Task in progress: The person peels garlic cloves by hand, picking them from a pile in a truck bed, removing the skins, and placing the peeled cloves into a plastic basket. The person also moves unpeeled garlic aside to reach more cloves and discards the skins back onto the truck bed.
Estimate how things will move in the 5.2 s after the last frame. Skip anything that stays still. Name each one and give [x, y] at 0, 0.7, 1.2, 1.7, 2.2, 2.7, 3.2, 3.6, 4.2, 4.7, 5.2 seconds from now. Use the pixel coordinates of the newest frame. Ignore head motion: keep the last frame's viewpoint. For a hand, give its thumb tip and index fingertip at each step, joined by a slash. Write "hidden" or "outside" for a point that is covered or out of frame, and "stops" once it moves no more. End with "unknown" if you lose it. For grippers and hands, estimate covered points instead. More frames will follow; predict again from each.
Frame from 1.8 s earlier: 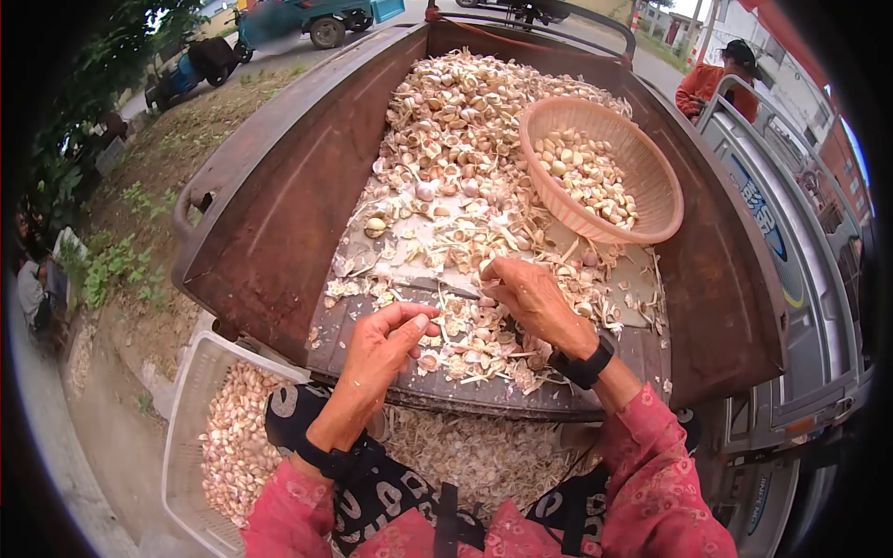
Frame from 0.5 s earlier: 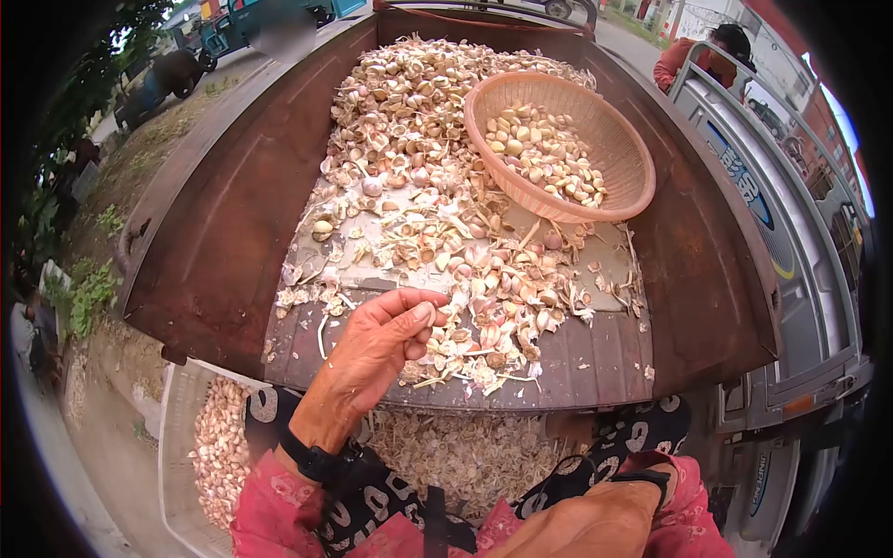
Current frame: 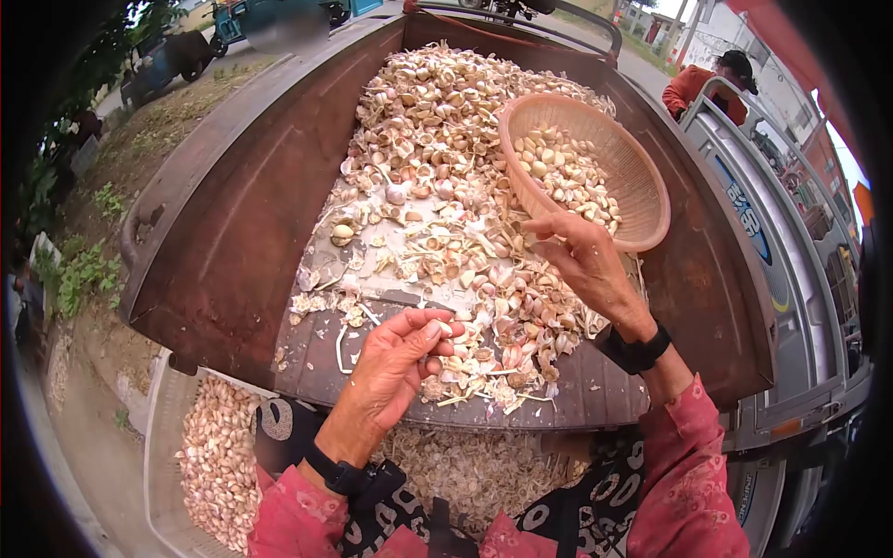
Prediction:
small pale garlic clove: [442, 329] [419, 309] hidden hidden hidden hidden hidden hidden hidden hidden hidden
garlic clove: hidden [454, 292] [465, 316] [480, 346] [499, 385] hidden hidden hidden hidden hidden hidden
handful of garlic cloves: hidden hidden hidden hidden hidden hidden hidden hidden [420, 350] [427, 382] hidden
small garlic clove: hidden hidden hidden hidden hidden hidden hidden hidden hidden [493, 346] [542, 423]
left hand: [435, 325]/[445, 314] [410, 309]/[418, 304] [423, 321]/[428, 316] [430, 333]/[431, 325] [482, 391]/[487, 372] [392, 319]/[398, 305] [443, 333]/[449, 321] [461, 317]/[450, 316] [406, 312]/[437, 321] [431, 360]/[451, 344] outside
right hand: [546, 248]/[534, 222] [468, 296]/[462, 285] unknown

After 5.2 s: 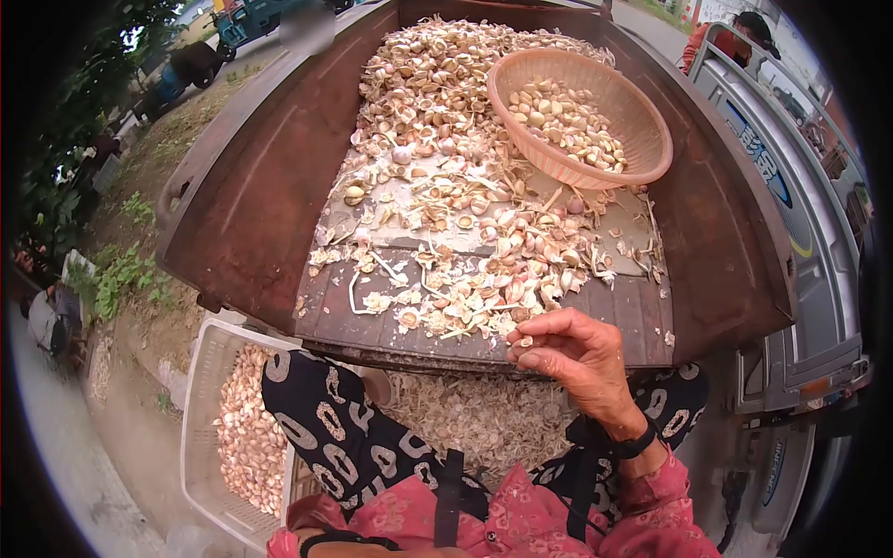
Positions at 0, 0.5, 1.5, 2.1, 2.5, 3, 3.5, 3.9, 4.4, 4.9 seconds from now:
handful of garlic cloves: hidden hidden hidden [422, 366] [390, 368] [398, 357] [406, 345] [413, 336] [406, 352] [422, 342]
small garlic clove: [525, 340] [542, 366] hidden hidden hidden hidden hidden hidden hidden hidden
plump white garlic clove: hidden hidden hidden hidden [462, 280] [511, 347] [625, 513] hidden hidden hidden
left hand: outside/[528, 511] outside/[560, 519] outside [411, 341]/[433, 350] [383, 336]/[405, 335] [438, 295]/[430, 290] [428, 293]/[417, 284] [407, 316]/[427, 309] [399, 334]/[421, 324] [407, 302]/[428, 310]
right hand: [524, 360]/[521, 331] [544, 382]/[542, 357] outside [462, 288]/[460, 281] [465, 282]/[463, 275] outside [646, 508]/[628, 482] [491, 288]/[483, 286] [471, 285]/[471, 275] [502, 302]/[505, 295]

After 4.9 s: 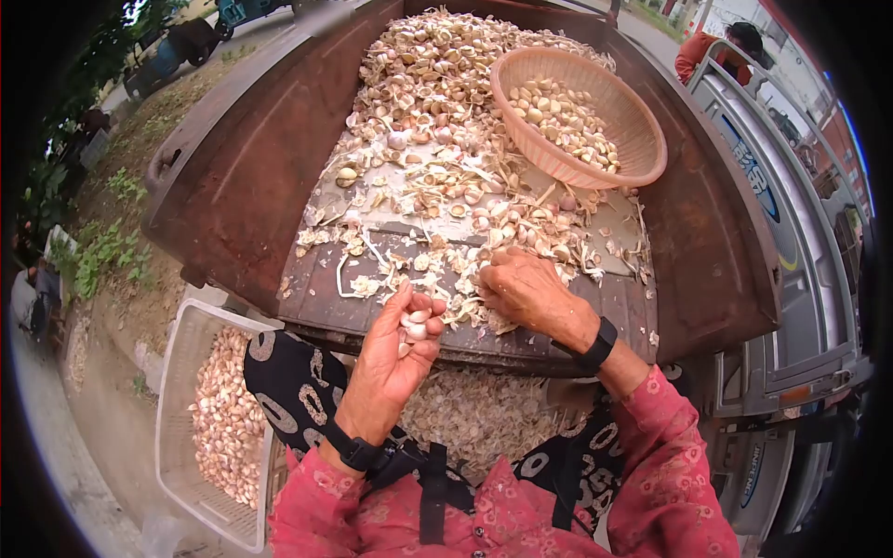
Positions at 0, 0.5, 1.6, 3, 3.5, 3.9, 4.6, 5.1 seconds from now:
handful of garlic cloves: [413, 328] [442, 324] [465, 365] hidden hidden hidden hidden hidden
handful of garlic cloves with stem: hidden hidden hidden hidden [463, 319] [444, 335] [449, 357] [467, 344]
left hand: [400, 286]/[421, 295] [424, 281]/[457, 289] [501, 356]/[498, 325] [247, 374]/[239, 348] [473, 329]/[476, 307] [442, 336]/[441, 329] [455, 330]/[471, 326] [464, 317]/[470, 311]
right hand: [493, 292]/[497, 285] [490, 268]/[497, 260] [521, 353]/[514, 328] [504, 258]/[505, 252] [486, 320]/[480, 323] [517, 273]/[514, 264] [500, 242]/[494, 230] [486, 319]/[480, 304]

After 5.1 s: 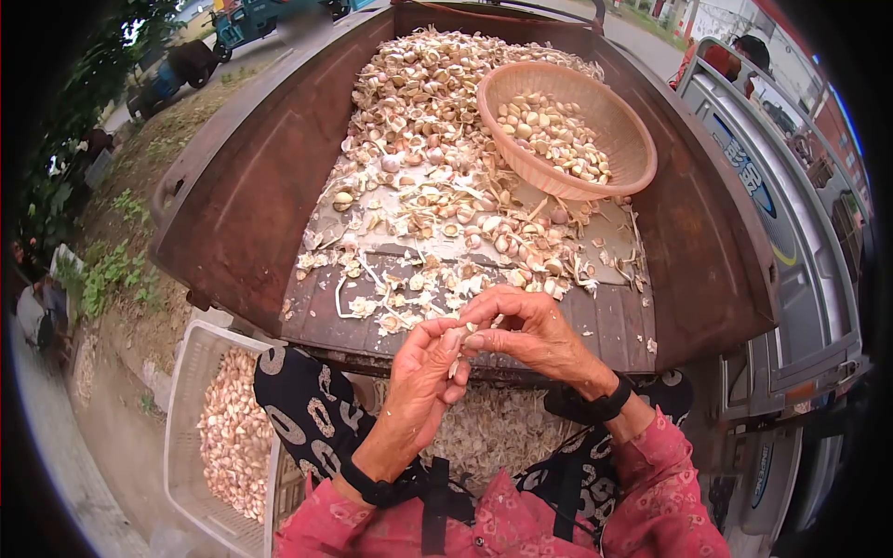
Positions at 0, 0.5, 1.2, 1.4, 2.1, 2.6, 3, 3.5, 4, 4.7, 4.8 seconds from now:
handful of garlic cloves with stem: [456, 360] [453, 377] [446, 411] [452, 396] [476, 386] [452, 396] [473, 374] [452, 367] [464, 363] [470, 389] [463, 382]
long white garlic clove: hidden hidden [534, 337] [615, 518] [517, 475] [509, 298] [509, 298] hidden hidden hidden hidden
left hand: [452, 334]/[459, 328] outside [431, 395]/[459, 377] [446, 376]/[476, 365] [468, 360]/[498, 357] [465, 352]/[479, 350] [505, 356]/[515, 358] [447, 331]/[471, 325] [490, 350]/[493, 346] [459, 346]/[479, 354] [449, 345]/[469, 353]
right hand: [474, 335]/[468, 321] [518, 297]/[519, 289] [553, 340]/[537, 317] [626, 513]/[607, 489] [538, 478]/[535, 451] [539, 316]/[549, 308] [521, 384]/[521, 373] [515, 306]/[520, 297] [501, 362]/[508, 351] [498, 381]/[489, 352] [504, 352]/[497, 324]

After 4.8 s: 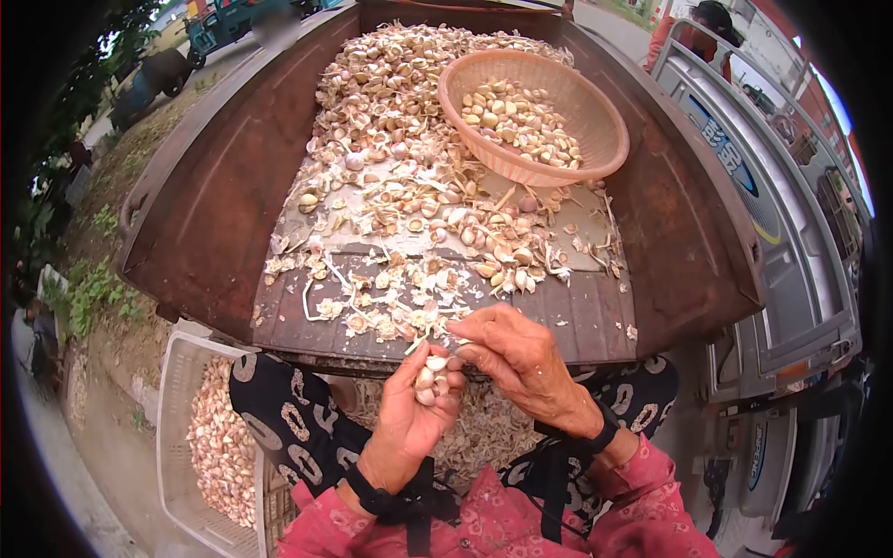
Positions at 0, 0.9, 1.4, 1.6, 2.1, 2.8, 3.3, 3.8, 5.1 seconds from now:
cream garlic clove: hidden [469, 286] [496, 297] [508, 302] [539, 314] [502, 455] hidden hidden hidden
left hand: [413, 343]/[434, 351] [351, 360]/[354, 335] [490, 291]/[497, 277] [500, 287]/[507, 276] [495, 300]/[503, 287] [438, 258]/[438, 259] [386, 281]/[391, 266] [434, 320]/[434, 306] unknown
right hand: [466, 348]/[458, 320] [471, 290]/[468, 283] outside outside [553, 316]/[536, 300] [519, 449]/[499, 432] outside [567, 114]/[562, 91] unknown

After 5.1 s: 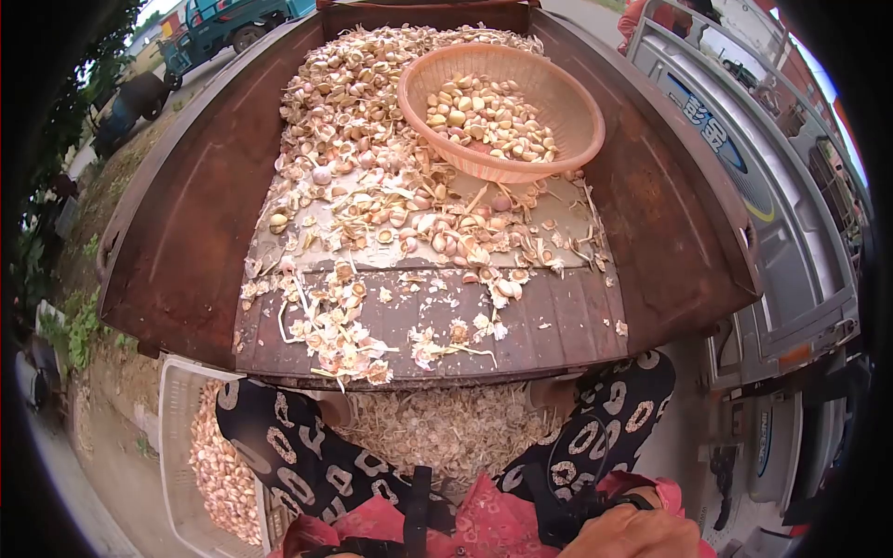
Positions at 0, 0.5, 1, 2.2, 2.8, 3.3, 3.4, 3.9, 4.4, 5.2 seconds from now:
few pale garlic cloves: hidden [427, 524] [420, 390] [417, 363] [422, 408] [420, 406] [416, 401] [421, 412] [417, 404] hidden
slim garlic clove: hidden hidden hidden [499, 394] [441, 400] [484, 363] [492, 361] [429, 379] hidden hidden

